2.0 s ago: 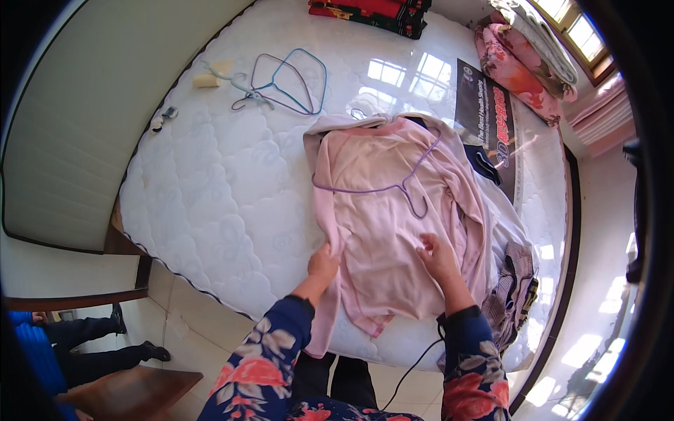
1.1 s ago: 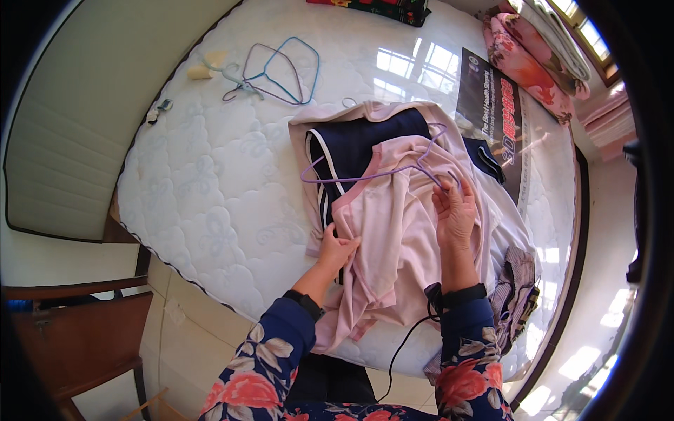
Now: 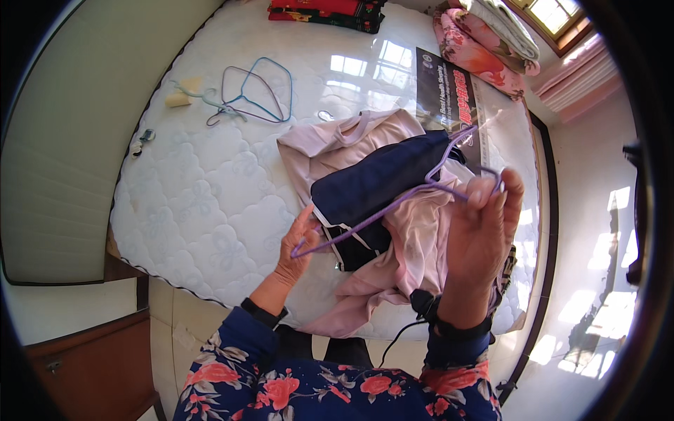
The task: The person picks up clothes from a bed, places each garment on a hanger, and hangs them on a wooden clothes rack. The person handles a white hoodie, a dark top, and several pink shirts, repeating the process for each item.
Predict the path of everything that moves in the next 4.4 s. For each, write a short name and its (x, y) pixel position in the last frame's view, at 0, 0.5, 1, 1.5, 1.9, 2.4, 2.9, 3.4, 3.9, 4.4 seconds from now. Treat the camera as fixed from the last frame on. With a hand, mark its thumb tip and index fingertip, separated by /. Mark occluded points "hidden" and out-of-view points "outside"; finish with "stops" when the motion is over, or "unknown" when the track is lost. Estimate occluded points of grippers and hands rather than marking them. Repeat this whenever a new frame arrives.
navy shorts with white stripes: (374, 189) (371, 241) (415, 232) (334, 185) (226, 224) (292, 289) (254, 276) (237, 320) (239, 406) outside
light purple hanger: (411, 195) (391, 254) outside outside (151, 319) (204, 358) (189, 255) (117, 348) outside outside
left hand: (320, 233)/(311, 204) (308, 295)/(297, 272) (346, 310)/(327, 291) (238, 334)/(199, 301) (164, 407)/(138, 380) (198, 403)/(184, 370) (188, 380)/(168, 367) (189, 420)/(171, 416) outside outside
right hand: (505, 200)/(505, 169) (499, 192)/(501, 150) unknown

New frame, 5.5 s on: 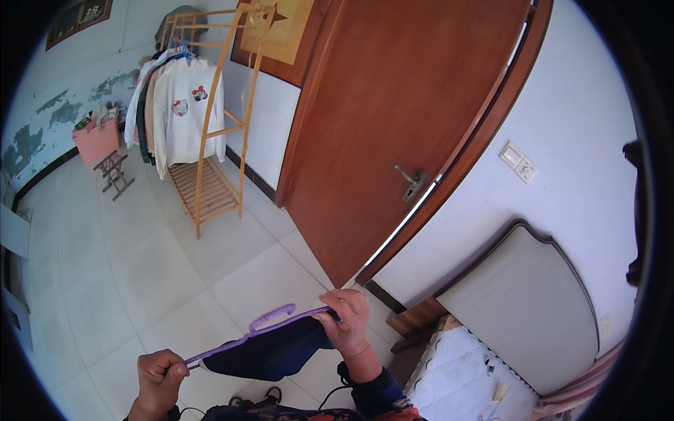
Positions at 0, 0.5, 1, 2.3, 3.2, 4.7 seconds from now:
navy shorts with white stripes: (272, 353) (310, 308) (271, 276) (147, 115) (190, 98) hidden
light purple hanger: (256, 332) (281, 297) (241, 232) (146, 81) (191, 67) hidden
left hand: (185, 364)/(182, 376) (207, 344)/(204, 357) (185, 264)/(189, 272) (122, 86)/(120, 91) (176, 71)/(176, 74) (270, 218)/(278, 223)
right hand: (314, 312)/(325, 303) (269, 348)/(260, 319) (203, 310)/(198, 296) (225, 192)/(224, 191) (228, 191)/(232, 189) (228, 316)/(234, 322)

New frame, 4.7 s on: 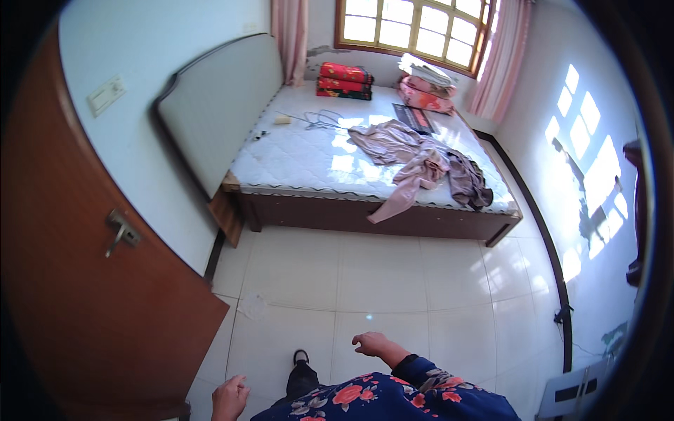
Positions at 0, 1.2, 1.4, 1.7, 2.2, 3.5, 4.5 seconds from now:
pink long-sleeved shirt: (419, 176) (419, 176) (419, 176) (419, 176) (419, 177) (344, 138) (338, 153)
left hand: (245, 388)/(242, 378) (338, 205)/(338, 198) (339, 192)/(338, 187) (356, 176)/(356, 173) (377, 170)/(375, 169) (314, 128)/(299, 121) (327, 154)/(317, 151)
right hand: (357, 351)/(355, 344) (421, 230)/(422, 228) (413, 215)/(414, 213) (422, 191)/(425, 190) (424, 161)/(437, 161) (377, 130)/(377, 131) (337, 139)/(338, 132)

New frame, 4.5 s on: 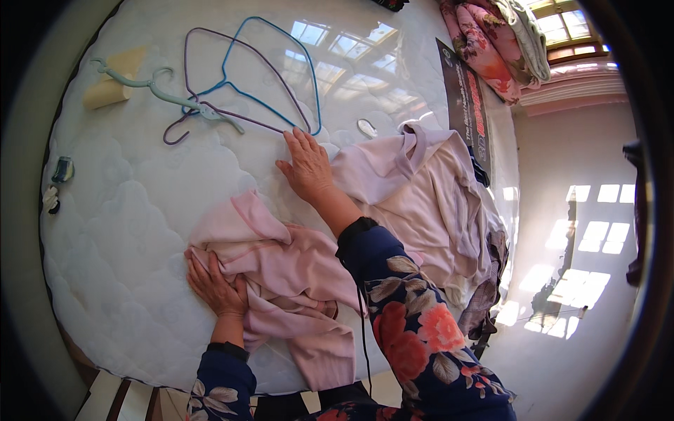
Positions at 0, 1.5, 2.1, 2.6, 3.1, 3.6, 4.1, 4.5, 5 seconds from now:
pink long-sleeved shirt: (279, 279) (372, 393) (320, 333) (467, 394) (467, 394) (467, 394) (467, 394) (456, 380) (552, 384)
dark purple hanger: (237, 89) (454, 287) (478, 304) (486, 343) (506, 341) (508, 340) (468, 300) (445, 275) (498, 272)
pale green hanger: (163, 93) (396, 265) (454, 276) (426, 343) (419, 328) outside (128, 299) stops
right hand: (281, 164)/(289, 134) (440, 326)/(441, 326) (466, 337)/(461, 338) (471, 361)/(472, 359) (492, 344)/(493, 344) (484, 350)/(488, 351) (442, 336)/(434, 338) (438, 287)/(434, 287) (476, 282)/(475, 277)

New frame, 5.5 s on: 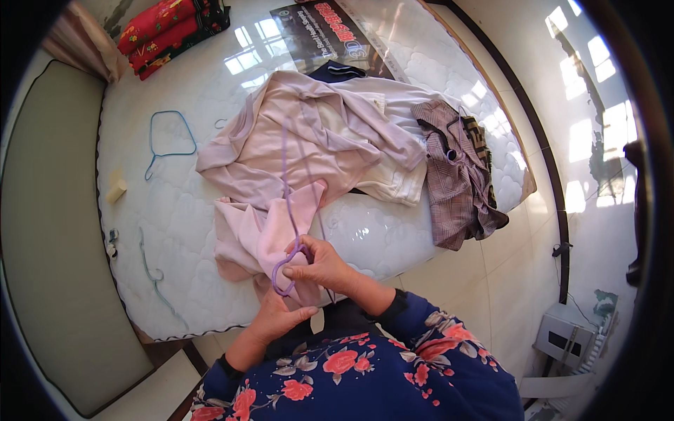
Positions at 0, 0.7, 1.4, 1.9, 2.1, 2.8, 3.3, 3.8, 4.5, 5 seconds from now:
pink long-sleeved shirt: (265, 240) (215, 332) (178, 404) (219, 286) (212, 294) (274, 354) (263, 330) (224, 346) (217, 356) (186, 409)
dark purple hanger: (298, 205) (262, 216) (258, 219) (270, 110) (273, 44) (271, 187) (272, 182) (261, 179) (191, 185) (228, 158)
left hand: (313, 311)/(299, 271) (262, 295)/(263, 267) (175, 263)/(184, 246) (72, 331)/(74, 319) (69, 339)/(72, 334) (263, 275)/(258, 270) (270, 273)/(270, 271) (262, 299)/(266, 305) (251, 311)/(257, 297) (225, 321)/(230, 307)
right hand: (284, 270)/(286, 249) (266, 263)/(268, 249) (261, 270)/(263, 247) (332, 151)/(324, 136) (317, 108)/(299, 102) (313, 214)/(307, 214) (311, 216)/(307, 204) (304, 165)/(297, 179) (268, 195)/(249, 218) (348, 156)/(310, 201)

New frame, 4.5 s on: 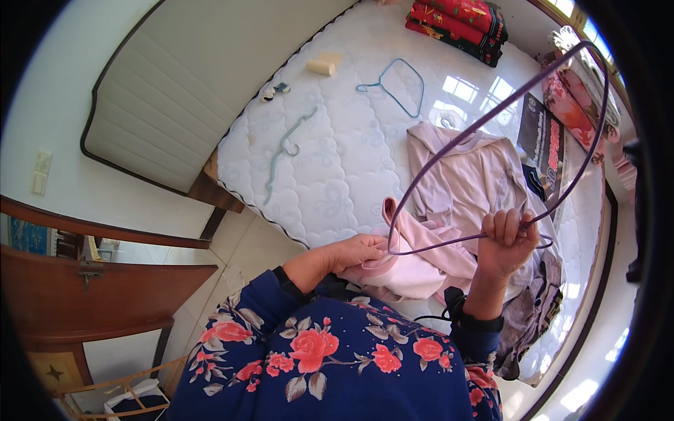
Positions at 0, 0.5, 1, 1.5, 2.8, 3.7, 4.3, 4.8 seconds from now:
pink long-sleeved shirt: (413, 261) (408, 258) (415, 258) (412, 262) (434, 244) (472, 213) (424, 252) (403, 261)
dark purple hanger: (511, 168) (530, 182) (545, 192) (519, 174) (513, 243) (600, 254) (513, 259) (473, 264)
left hand: (385, 254)/(397, 251) (373, 240)/(384, 237) (380, 241)/(392, 233) (388, 229)/(404, 228) (428, 171)/(428, 148) (383, 66)/(336, 52) (378, 189)/(380, 157) (389, 213)/(395, 211)
right hand: (535, 220)/(528, 219) (562, 242)/(542, 242) (568, 241)/(544, 250) (542, 218)/(514, 238) (526, 238)/(510, 261) (583, 229)/(570, 253) (512, 258)/(508, 272) (458, 254)/(459, 268)

